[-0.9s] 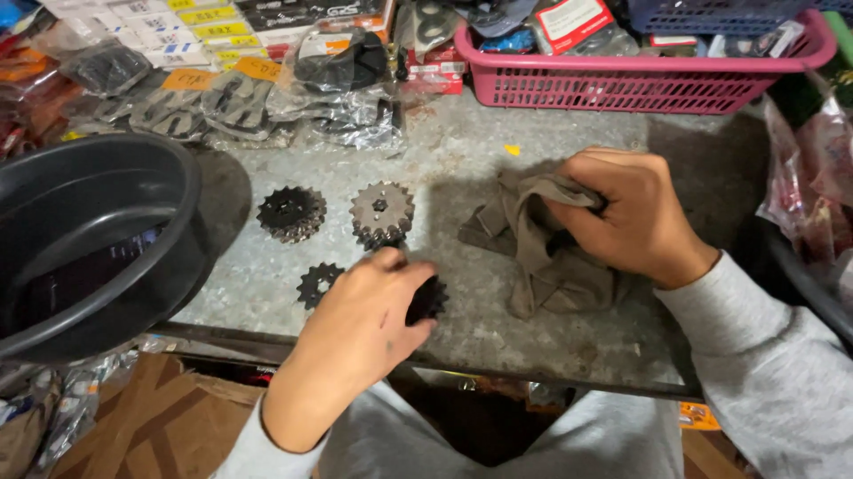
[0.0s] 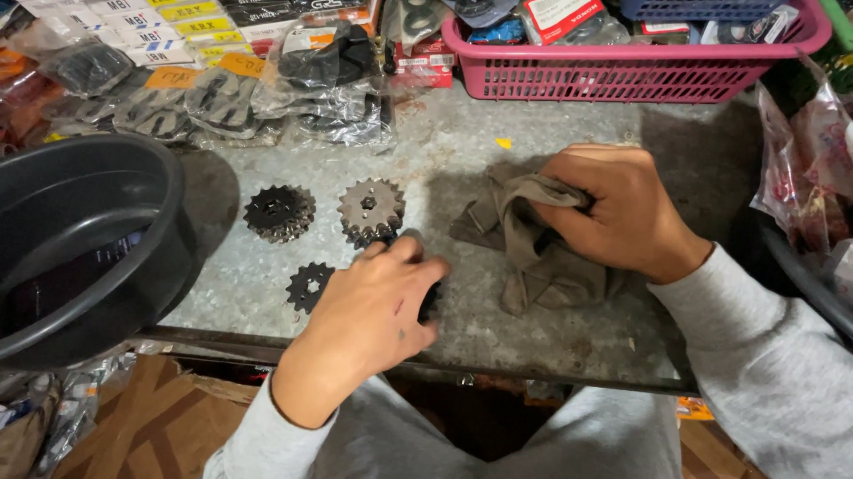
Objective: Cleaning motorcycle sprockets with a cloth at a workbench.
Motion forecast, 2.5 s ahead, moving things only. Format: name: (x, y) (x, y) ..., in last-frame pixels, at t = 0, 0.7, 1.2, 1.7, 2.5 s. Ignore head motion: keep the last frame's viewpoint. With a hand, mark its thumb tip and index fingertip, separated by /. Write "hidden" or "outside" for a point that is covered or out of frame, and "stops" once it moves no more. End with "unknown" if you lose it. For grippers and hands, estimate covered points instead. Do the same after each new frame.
left hand: (423, 324)/(436, 276) (428, 317)/(438, 267) (425, 318)/(437, 270) (412, 309)/(408, 254) (289, 226)/(293, 188)

